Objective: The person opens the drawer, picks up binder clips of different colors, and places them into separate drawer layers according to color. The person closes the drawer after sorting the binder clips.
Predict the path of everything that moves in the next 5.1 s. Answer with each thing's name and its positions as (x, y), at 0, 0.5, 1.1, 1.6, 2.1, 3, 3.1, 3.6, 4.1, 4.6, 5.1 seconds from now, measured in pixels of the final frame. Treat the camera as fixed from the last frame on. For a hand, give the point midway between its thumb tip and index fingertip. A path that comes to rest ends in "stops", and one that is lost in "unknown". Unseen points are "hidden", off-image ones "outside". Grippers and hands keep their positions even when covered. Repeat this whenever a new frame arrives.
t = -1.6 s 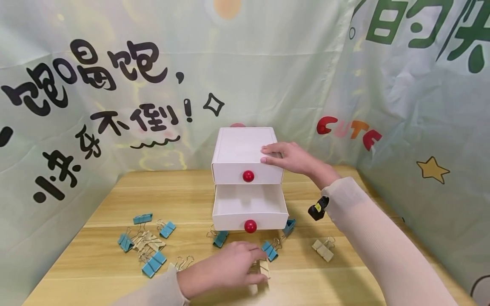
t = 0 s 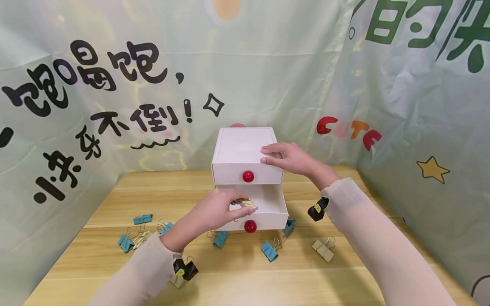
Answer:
pale yellow binder clip: (178, 279) (178, 279) (178, 279) (178, 279) (178, 279) (178, 279) (178, 279) (178, 272) (181, 262) (183, 240) (191, 220)
left hand: (256, 208) (251, 202) (242, 200) (218, 201) (198, 216) (189, 261) (187, 267) (187, 275) (186, 263) (189, 241) (198, 220)

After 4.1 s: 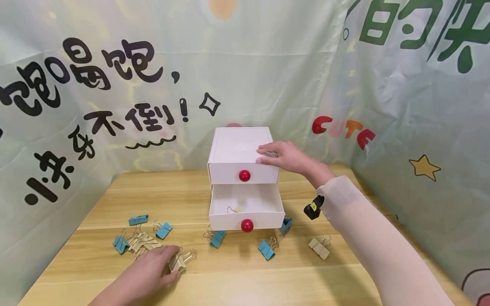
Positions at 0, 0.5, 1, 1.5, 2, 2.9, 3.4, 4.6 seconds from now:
pale yellow binder clip: (178, 262) (181, 240) (189, 219) (197, 205) (213, 196) (223, 203) (221, 208) (221, 208)
left hand: (183, 263) (186, 241) (195, 220) (203, 203) (219, 195) (237, 200) (221, 197) (161, 222)

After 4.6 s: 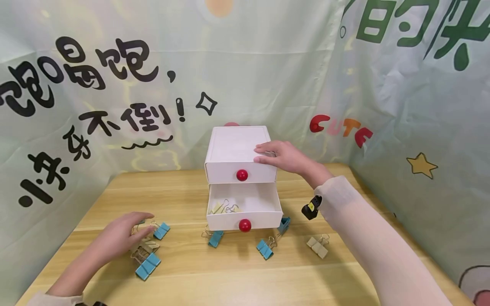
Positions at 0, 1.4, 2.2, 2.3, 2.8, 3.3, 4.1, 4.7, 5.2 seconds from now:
pale yellow binder clip: (149, 247) (149, 247) (155, 245) (156, 244) (169, 242) (182, 238) (188, 238) (188, 238) (187, 221)
left hand: (157, 223) (154, 247) (151, 239) (151, 239) (171, 238) (190, 241) (195, 238) (194, 238) (192, 220)

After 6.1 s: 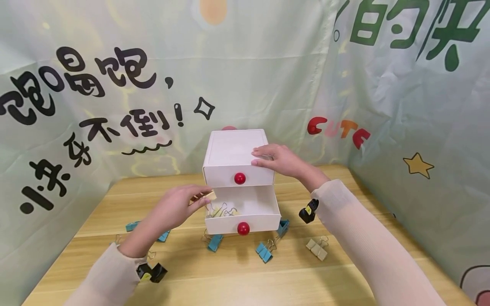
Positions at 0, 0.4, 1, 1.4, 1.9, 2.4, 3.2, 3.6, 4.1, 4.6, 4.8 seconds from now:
pale yellow binder clip: (210, 196) (226, 199) (237, 206) (232, 205) stops
pale yellow binder clip: (141, 251) (141, 251) (141, 251) (141, 251) (141, 251) (141, 251) (141, 251) (141, 251) (144, 247) (147, 244) (147, 243)
left hand: (214, 198) (231, 199) (243, 200) (233, 202) (208, 208) (188, 217) (156, 240) (152, 250) (151, 247) (154, 246) (155, 245)

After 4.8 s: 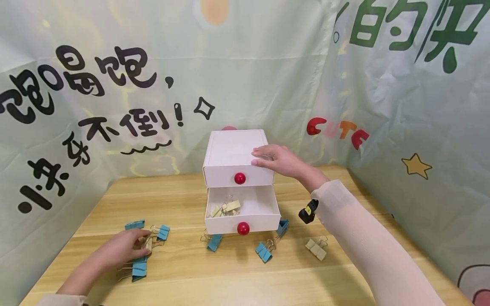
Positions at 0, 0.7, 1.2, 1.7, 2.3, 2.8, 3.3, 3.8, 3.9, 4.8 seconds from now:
pale yellow binder clip: (147, 243) (159, 230) (175, 217) (191, 206) (217, 200) (235, 204) (237, 207) stops
left hand: (154, 245) (166, 229) (181, 218) (196, 208) (222, 201) (239, 205) (244, 201) (226, 186) (224, 182) (228, 157)

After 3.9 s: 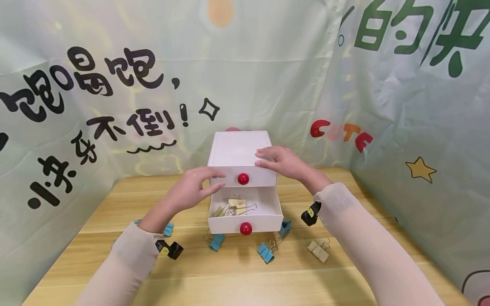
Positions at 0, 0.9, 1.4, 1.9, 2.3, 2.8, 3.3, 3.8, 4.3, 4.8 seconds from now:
left hand: (228, 182) (233, 158) (235, 160) stops
right hand: (260, 159) (260, 159) (259, 159) (264, 162) (274, 171) (290, 196) (305, 223) (316, 246) (317, 255) (315, 253)

